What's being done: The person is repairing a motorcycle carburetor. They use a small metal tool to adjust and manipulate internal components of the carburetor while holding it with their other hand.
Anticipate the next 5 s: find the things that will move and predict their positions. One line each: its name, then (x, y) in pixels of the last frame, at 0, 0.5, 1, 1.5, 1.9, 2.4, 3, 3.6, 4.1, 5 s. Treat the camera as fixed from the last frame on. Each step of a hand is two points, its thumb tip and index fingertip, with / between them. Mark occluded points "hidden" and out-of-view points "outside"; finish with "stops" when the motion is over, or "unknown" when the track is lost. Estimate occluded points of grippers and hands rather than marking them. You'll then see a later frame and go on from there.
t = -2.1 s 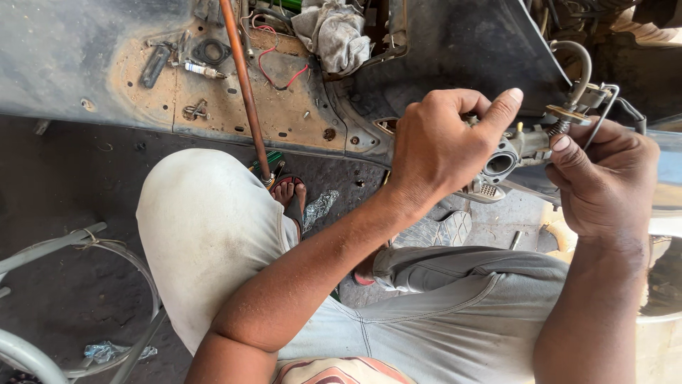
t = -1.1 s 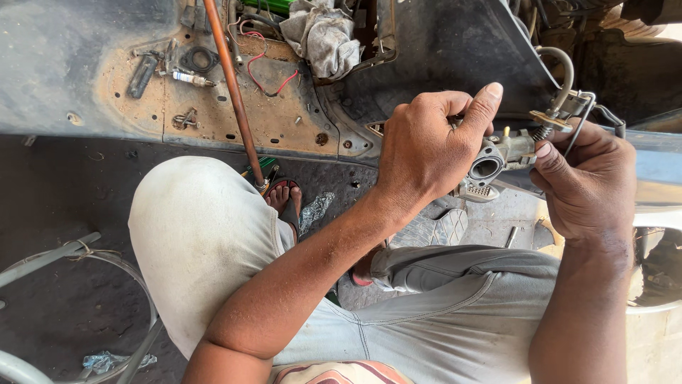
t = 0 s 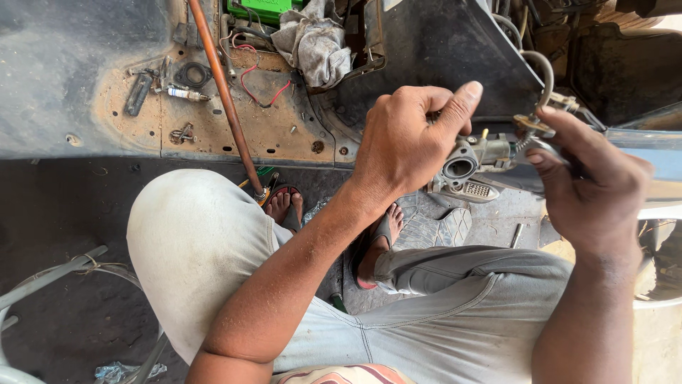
grey metal carburetor body: (467, 159) (468, 163) (465, 162) (460, 163) (462, 162) (457, 162) (452, 159) (439, 147) (442, 144) (438, 149)
throttle slide assembly with cap, spring and cable: (533, 126) (525, 131) (524, 132) (520, 131) (523, 131) (520, 130) (521, 131) (513, 119) (511, 118) (512, 131)
thin bent metal tool: (548, 148) (539, 160) (539, 163) (530, 165) (564, 150) (565, 154) (592, 119) (546, 111) (523, 114) (545, 134)
left hand: (474, 90)/(459, 141) (476, 95)/(460, 141) (461, 88)/(456, 143) (457, 85)/(452, 139) (452, 88)/(452, 137) (437, 96)/(446, 139) (431, 94)/(441, 136) (413, 77)/(431, 120) stops
right hand: (530, 149)/(552, 113) (509, 151)/(524, 126) (509, 151)/(527, 135) (510, 157)/(525, 130) (530, 141)/(552, 121) (527, 157)/(545, 131) (558, 131)/(574, 95) (523, 115)/(540, 91) (524, 129)/(530, 93) (497, 148)/(511, 107)

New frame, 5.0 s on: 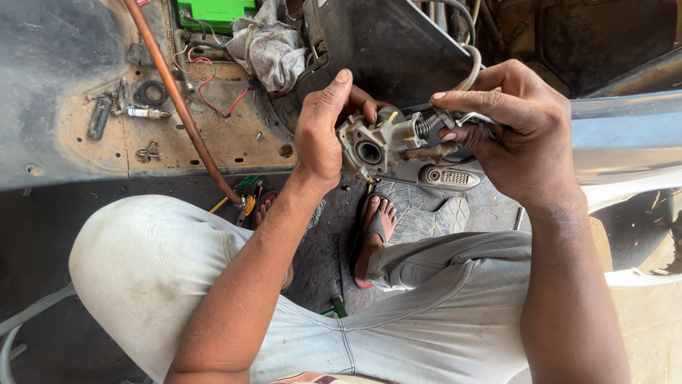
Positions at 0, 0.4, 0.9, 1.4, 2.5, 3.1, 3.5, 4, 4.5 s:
grey metal carburetor body: (377, 144) (382, 137) (389, 129) (392, 131) (391, 137) (390, 134) (388, 132) (392, 149) (404, 175)
throttle slide assembly with cap, spring and cable: (444, 117) (443, 124) (446, 122) (449, 124) (444, 125) (442, 119) (452, 111) (458, 113) (458, 113)
thin bent metal tool: (477, 117) (479, 117) (489, 112) (496, 112) (501, 159) (480, 163) (487, 155) (511, 195) hidden
left hand: (339, 71)/(372, 118) (351, 71)/(377, 113) (358, 72)/(381, 111) (366, 78)/(387, 117) (350, 87)/(380, 122) (350, 84)/(377, 122) (348, 75)/(381, 113) (353, 80)/(390, 119) (363, 98)/(400, 134)
right hand: (434, 137)/(438, 92) (443, 132)/(442, 93) (450, 139)/(453, 100) (432, 132)/(447, 98) (434, 126)/(434, 102) (429, 126)/(423, 102) (448, 124)/(429, 100) (469, 147)/(501, 109) outside

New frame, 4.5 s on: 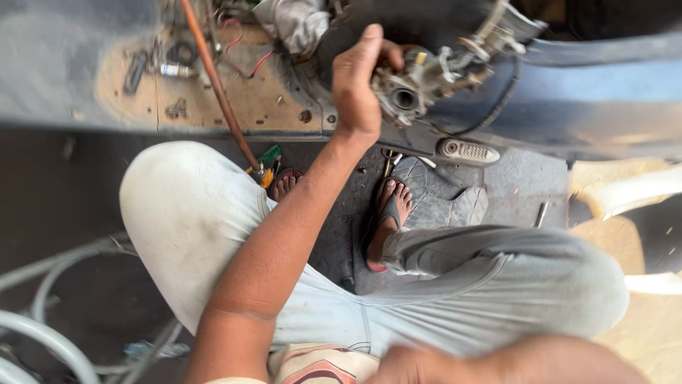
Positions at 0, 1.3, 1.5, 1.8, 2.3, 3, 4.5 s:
grey metal carburetor body: (411, 86) (418, 102) (404, 67) (399, 49) (373, 44) stops
throttle slide assembly with cap, spring and cable: (475, 50) (423, 45) (416, 39) (413, 49) (390, 48) (387, 51) (385, 56)
thin bent metal tool: hidden (532, 36) (477, 13) outside outside outside outside
left hand: outside/(410, 41) outside/(418, 18) outside/(400, 4) outside/(386, 7) outside/(357, 21) outside/(356, 33) outside/(354, 32)
right hand: outside (498, 33)/(517, 3) (468, 31)/outside (466, 11)/outside outside (432, 7)/outside (430, 15)/outside

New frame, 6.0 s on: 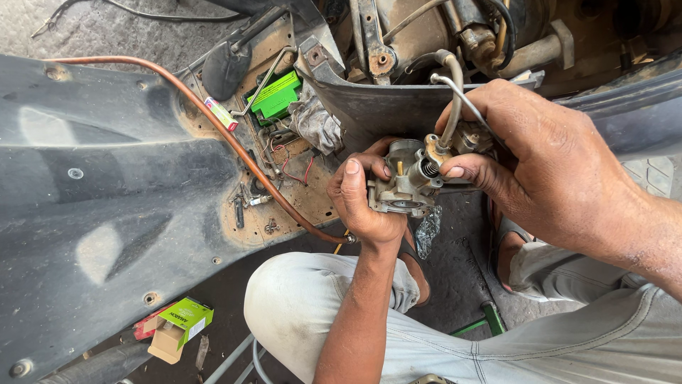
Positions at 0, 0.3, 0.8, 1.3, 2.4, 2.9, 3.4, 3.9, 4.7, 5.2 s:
grey metal carburetor body: (405, 185) (405, 187) (408, 187) (408, 189) (438, 218) (448, 218) (433, 205) (435, 213) (453, 238) (458, 237)
throttle slide assembly with cap, spring and cable: (438, 150) (435, 157) (430, 158) (424, 161) (460, 175) (472, 173) (457, 153) (451, 153) (483, 199) (492, 190)
thin bent metal tool: (468, 103) (459, 110) (456, 117) (463, 134) (497, 137) (511, 135) (477, 111) (468, 105) (505, 147) (528, 146)
left hand: (350, 167)/(387, 175) (352, 169)/(387, 176) (351, 166)/(390, 177) (353, 171)/(391, 180) (399, 181)/(408, 164) (402, 184)/(415, 168) (392, 169)/(398, 151) (383, 179)/(396, 158) (398, 181)/(419, 168) (402, 181)/(424, 172)
right hand: (444, 173)/(451, 121) (442, 181)/(448, 128) (436, 186)/(444, 130) (429, 185)/(436, 130) (463, 189)/(447, 144) (475, 187)/(457, 151) (460, 161)/(440, 141) (426, 189)/(434, 134) (469, 249)/(466, 174) (481, 189)/(469, 174)

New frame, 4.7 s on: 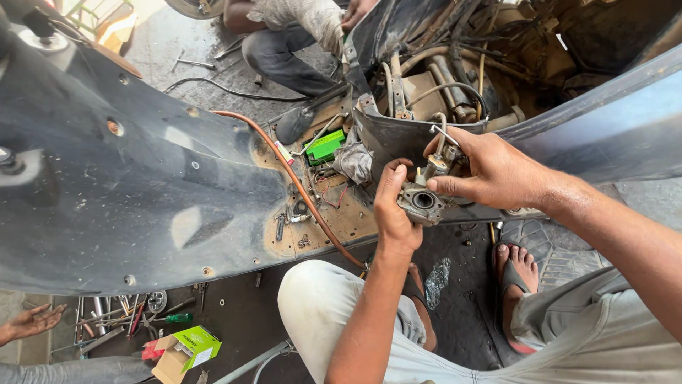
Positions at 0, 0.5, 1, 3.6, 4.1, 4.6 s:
grey metal carburetor body: (425, 195) (429, 198) (427, 198) (451, 206) stops
throttle slide assembly with cap, spring and cable: (438, 164) (444, 163) (445, 164) (466, 168) stops
thin bent metal tool: (447, 135) (460, 138) (456, 144) (488, 136) (489, 138) (489, 141)
right hand: (430, 189)/(431, 154) (436, 157)/(434, 158) (434, 165)/(435, 161) (444, 175)/(450, 158) (446, 177)/(454, 161) (453, 175)/(456, 161)

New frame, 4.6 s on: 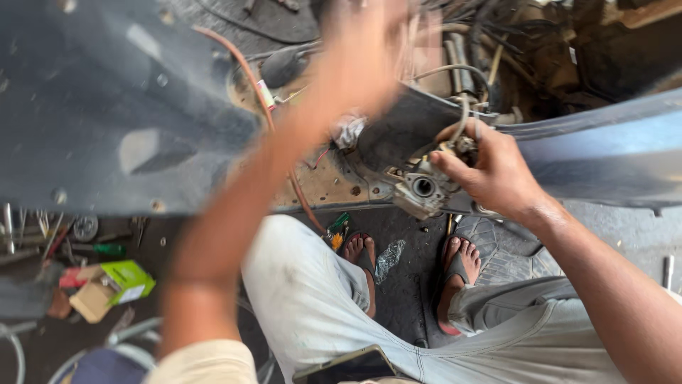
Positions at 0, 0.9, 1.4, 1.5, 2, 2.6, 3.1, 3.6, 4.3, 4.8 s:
grey metal carburetor body: (425, 185) (420, 182) (417, 184) (416, 183) (400, 186) (407, 191) (405, 190) (410, 200) (409, 220) (391, 207)
throttle slide assembly with cap, spring and cable: (450, 148) (441, 147) (438, 146) (436, 147) (421, 153) (423, 155) (422, 158) (428, 159) (419, 156) (415, 151)
thin bent metal tool: (477, 128) (472, 116) (471, 121) (470, 122) (453, 135) (459, 133) (455, 130) (466, 143) (450, 148) (450, 137)
left hand: (446, 92)/(415, 24) (445, 206)/(425, 155) (439, 206)/(425, 158) (438, 205)/(424, 162) (424, 207)/(404, 148) (429, 218)/(415, 156) (422, 218)/(417, 173) (427, 186)/(429, 169) (427, 232)/(419, 205) (407, 219)/(400, 196)
right hand: (434, 154)/(439, 141) (426, 159)/(433, 139) (426, 159)/(431, 136) (422, 163)/(431, 135) (408, 168)/(417, 142) (417, 173)/(419, 140) (444, 141)/(420, 143) (436, 155)/(422, 133) (414, 172)/(412, 142) (430, 172)/(415, 133)

